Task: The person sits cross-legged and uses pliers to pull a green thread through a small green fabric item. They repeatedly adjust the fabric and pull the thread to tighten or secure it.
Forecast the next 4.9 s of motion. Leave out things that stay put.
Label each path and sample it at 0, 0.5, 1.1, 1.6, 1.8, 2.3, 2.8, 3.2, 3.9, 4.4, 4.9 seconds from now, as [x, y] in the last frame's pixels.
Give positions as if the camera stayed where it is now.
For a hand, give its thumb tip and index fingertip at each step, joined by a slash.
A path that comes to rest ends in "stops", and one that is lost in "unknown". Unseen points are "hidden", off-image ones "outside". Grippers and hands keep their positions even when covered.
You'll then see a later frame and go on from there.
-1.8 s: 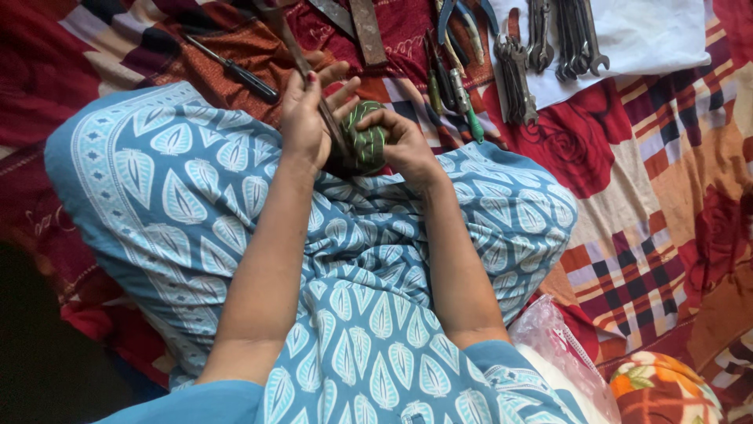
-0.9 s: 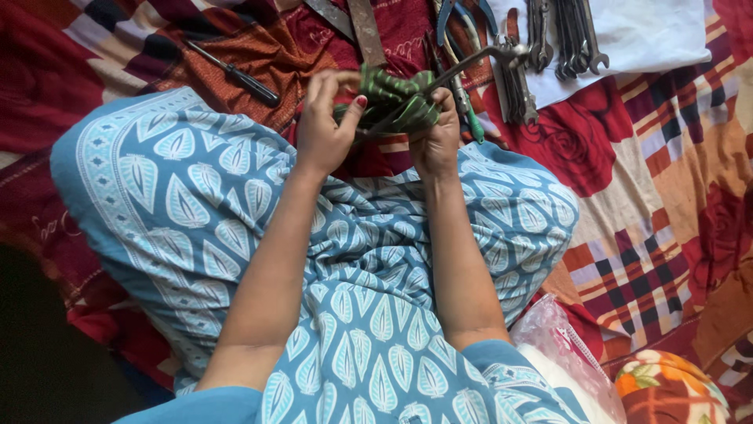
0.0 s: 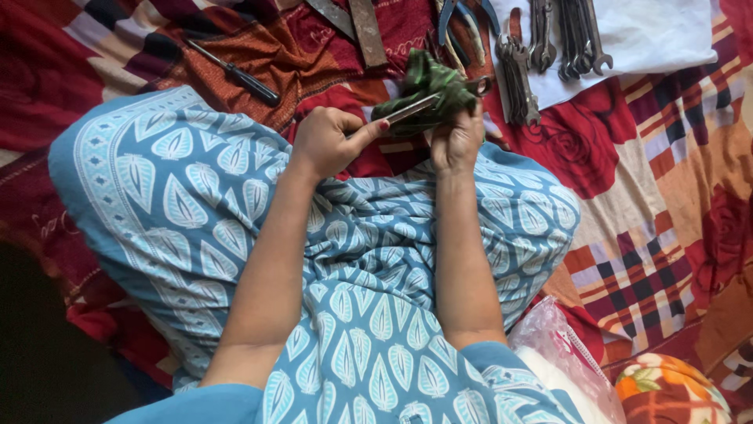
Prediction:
green striped cloth: [431, 91] [361, 102] [414, 94] [379, 107] [384, 103] [384, 107] [384, 115] [406, 109] [419, 109] [391, 121] [383, 126]
long metal wrench: [412, 108] [399, 105] [408, 24] outside [487, 6] [480, 24] stops
small thin rusty metal rod: hidden hidden hidden outside outside outside [317, 20] [418, 106] [419, 121] [390, 129] [383, 123]
left hand: [384, 126]/[360, 146] [364, 100]/[349, 138] [404, 73]/[402, 85] [477, 46]/[468, 45] [503, 65]/[500, 27] [297, 5]/outside [338, 24]/[334, 15] [390, 107]/[371, 98] [389, 134]/[375, 118] [394, 129]/[378, 118] [355, 101]/[360, 100]
right hand: [453, 100]/[457, 83] [378, 122]/[372, 107] [401, 117]/[402, 106] [384, 125]/[391, 115] [383, 120]/[388, 107] [384, 118]/[383, 109] [392, 112]/[397, 85] [407, 125]/[406, 90] [454, 107]/[457, 89] [401, 120]/[391, 115] [400, 120]/[388, 110]

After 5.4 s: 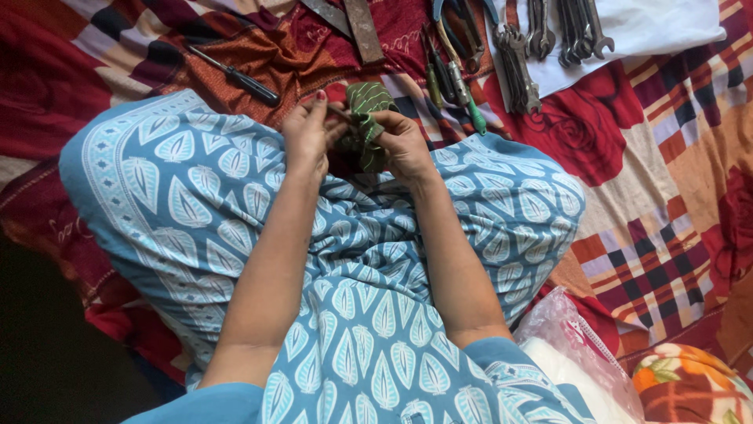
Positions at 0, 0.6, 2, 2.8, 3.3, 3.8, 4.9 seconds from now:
green striped cloth: [368, 120] [377, 117] [403, 123] [374, 139] [369, 133] [392, 112] [381, 137]
small thin rusty metal rod: [344, 114] hidden hidden [429, 58] hidden hidden hidden
black-handled screwdriver: [237, 75] [237, 75] [322, 73] [325, 73] [314, 72] [349, 69] [333, 112]
left hand: [320, 93]/[330, 99] [319, 97]/[324, 89] [333, 103]/[331, 85] [338, 111]/[326, 86] [330, 104]/[318, 83] [356, 110]/[344, 86] [358, 105]/[357, 97]
right hand: [373, 127]/[369, 115] [401, 110]/[393, 99] [411, 109]/[399, 100] [411, 80]/[415, 71] [384, 129]/[380, 126] [414, 105]/[397, 99] [381, 121]/[372, 121]

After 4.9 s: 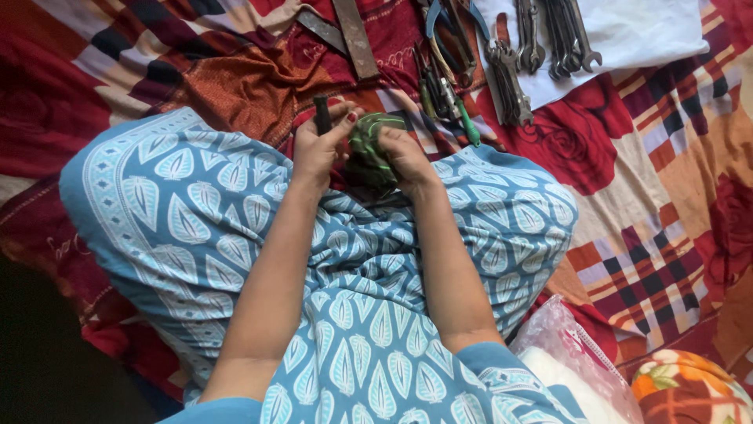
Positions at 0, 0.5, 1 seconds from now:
right hand: [372, 133]/[364, 133] [378, 130]/[367, 132] [384, 119]/[376, 113]

